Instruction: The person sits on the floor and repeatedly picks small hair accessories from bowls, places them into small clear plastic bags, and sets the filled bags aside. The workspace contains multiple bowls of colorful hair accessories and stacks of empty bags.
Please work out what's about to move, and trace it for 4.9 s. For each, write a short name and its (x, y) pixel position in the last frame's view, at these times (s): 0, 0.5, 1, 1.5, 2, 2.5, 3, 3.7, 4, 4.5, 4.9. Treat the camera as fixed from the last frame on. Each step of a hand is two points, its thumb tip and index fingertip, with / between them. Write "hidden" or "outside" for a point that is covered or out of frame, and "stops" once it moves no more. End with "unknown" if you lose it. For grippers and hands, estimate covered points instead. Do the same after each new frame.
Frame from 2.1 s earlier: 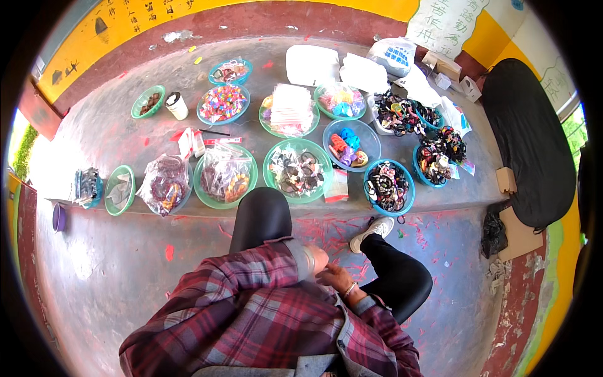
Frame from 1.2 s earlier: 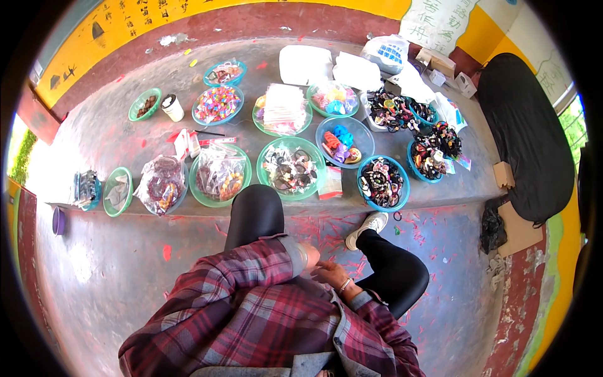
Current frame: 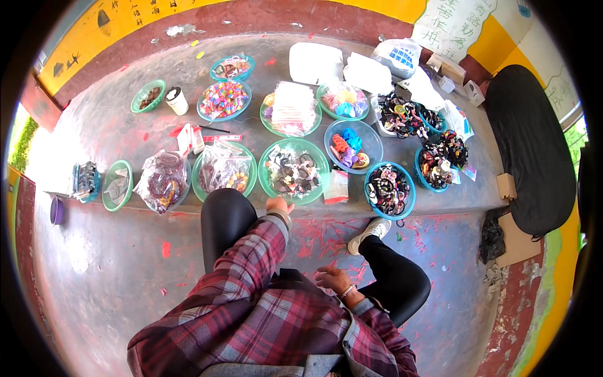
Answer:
stack of clear plastic bags with red strips: (335, 187) (335, 187) (335, 187) (335, 187) (332, 186) (336, 197) (343, 243) (331, 214) (338, 190) (343, 193) (343, 193)
small clear plastic bag: hidden hidden hidden hidden hidden hidden (364, 238) (382, 229) (381, 234) (365, 232) (354, 232)
left hand: (278, 195)/(280, 196) (273, 192)/(274, 191) (269, 188)/(272, 191) (322, 201)/(315, 202) (327, 196)/(316, 191) (334, 202)/(332, 197) (336, 248)/(341, 235) (329, 218)/(330, 212) (332, 194)/(323, 188) (358, 228)/(358, 230) (347, 227)/(348, 229)
right hand: (321, 275)/(318, 269) (323, 276)/(320, 271) (320, 276)/(317, 272) (321, 278)/(317, 272) (324, 281)/(321, 277) (323, 278)/(320, 271) (365, 248)/(363, 247) (383, 237)/(379, 237) (381, 242)/(377, 242) (370, 238)/(366, 238) (360, 242)/(355, 242)

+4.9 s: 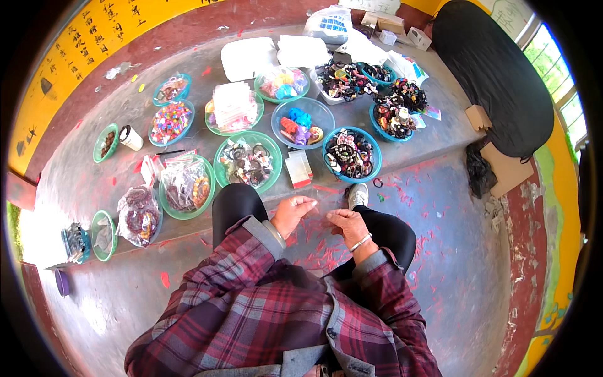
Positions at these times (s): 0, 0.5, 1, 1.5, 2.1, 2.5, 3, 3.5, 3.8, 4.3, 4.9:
small clear plastic bag: (322, 205) (323, 207) (319, 206) (320, 208) (321, 214) (322, 216) (323, 217) (325, 217) (325, 219) stops
left hand: (313, 203)/(316, 204) (320, 210)/(322, 211) (318, 209)/(319, 211) (318, 211)/(316, 213) (321, 217)/(316, 218) (321, 221)/(316, 219) (318, 223)/(320, 222) stops
right hand: (330, 214)/(327, 215) (330, 215)/(328, 217) (327, 217)/(326, 217) (322, 224)/(320, 222) (329, 219)/(335, 203) (328, 223)/(328, 216) (334, 220)/(335, 213) (339, 218)/(340, 217) (338, 219)/(340, 217) (330, 224)/(331, 220) (331, 228)/(330, 225)

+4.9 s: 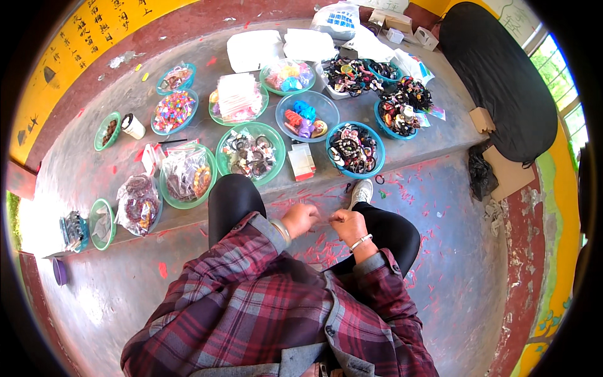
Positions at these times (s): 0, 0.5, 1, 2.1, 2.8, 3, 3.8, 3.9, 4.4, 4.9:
small clear plastic bag: (324, 217) (322, 220) (321, 222) (322, 204) (313, 193) (314, 199) stops
left hand: (317, 219)/(318, 218) (321, 228)/(322, 221) (322, 230)/(325, 222) (320, 206)/(325, 201) (305, 191)/(309, 190) (306, 198)/(309, 197) stops
right hand: (332, 222)/(332, 219) (327, 224)/(327, 223) (327, 222)/(326, 223) (329, 214)/(325, 212) (346, 167)/(347, 156) (353, 158)/(357, 139) (350, 154)/(357, 145) (348, 156)/(354, 145) (348, 158)/(356, 146) (357, 145)/(359, 139)

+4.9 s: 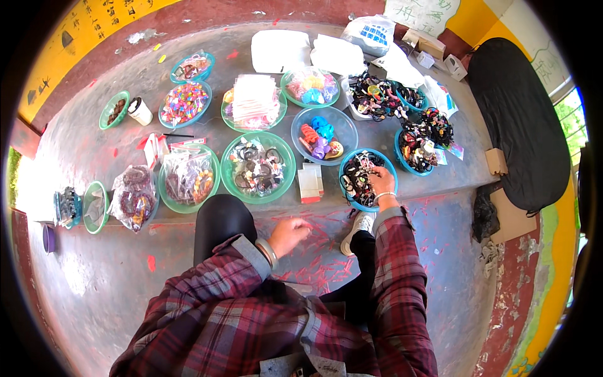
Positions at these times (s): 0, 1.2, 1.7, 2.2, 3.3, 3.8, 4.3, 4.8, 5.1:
dark beaded hair tie: (371, 175) (327, 226) (326, 223) (323, 226) (311, 234) (310, 235) (309, 231) (317, 234) (317, 234)
left hand: (308, 230)/(311, 229) (312, 224)/(317, 223) (315, 220)/(322, 225) (314, 218)/(322, 221) (311, 215)/(318, 219) (310, 212)/(319, 216) (306, 208)/(314, 210) (311, 215)/(319, 210) (312, 216)/(317, 216)
right hand: (370, 174)/(372, 168) (330, 226)/(326, 219) (328, 227)/(327, 218) (336, 222)/(337, 216) (328, 224)/(323, 218) (325, 229)/(321, 221) (326, 229)/(327, 220) (324, 219)/(328, 217) (325, 221)/(328, 217)

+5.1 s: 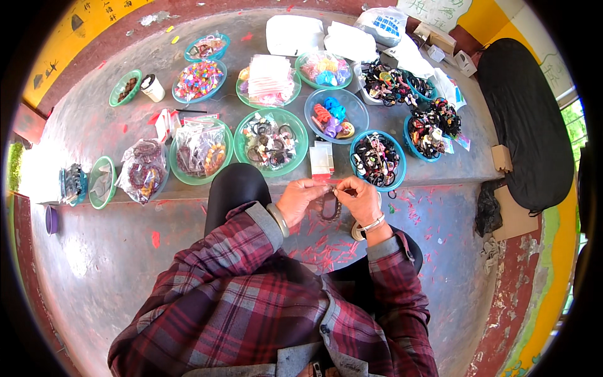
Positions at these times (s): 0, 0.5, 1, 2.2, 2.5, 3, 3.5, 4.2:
left hand: (325, 187)/(330, 187) (323, 186)/(327, 184) (323, 189)/(326, 189) (323, 188)/(327, 187) (323, 188)/(328, 186) (324, 185)/(330, 186) (324, 197)/(331, 196) (321, 208)/(327, 206)
right hand: (337, 193)/(340, 190) (334, 193)/(335, 189) (331, 193)/(330, 186) (336, 193)/(335, 189) (340, 192)/(340, 191) (344, 187)/(343, 188) (335, 197)/(337, 193) (329, 210)/(332, 207)

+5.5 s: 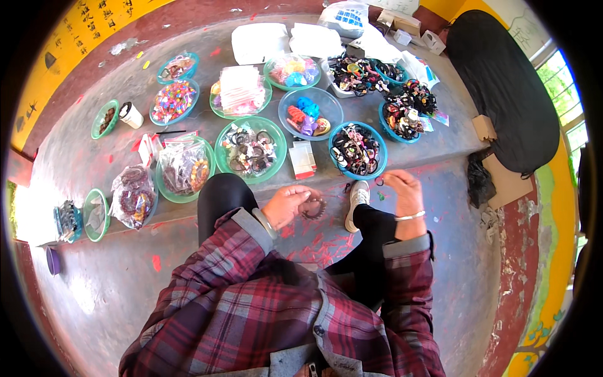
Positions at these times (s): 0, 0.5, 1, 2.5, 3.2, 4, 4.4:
small clear plastic bag: (312, 205) (312, 208) (324, 213) (326, 223) (327, 226) (324, 224) (322, 219)
dark beaded hair tie: (313, 207) (312, 210) (325, 216) (326, 231) (328, 234) (324, 230) (320, 221)
left hand: (308, 193)/(318, 195) (306, 193)/(315, 196) (312, 195)/(323, 198) (323, 208)/(329, 207) (319, 207)/(328, 207) (320, 207)/(327, 208) (315, 204)/(322, 202)
right hand: (387, 178)/(385, 175) (441, 258)/(439, 258) (435, 217)/(433, 213) (340, 213)/(336, 208) (342, 215)/(338, 213) (339, 216)/(335, 214) (350, 208)/(343, 202)

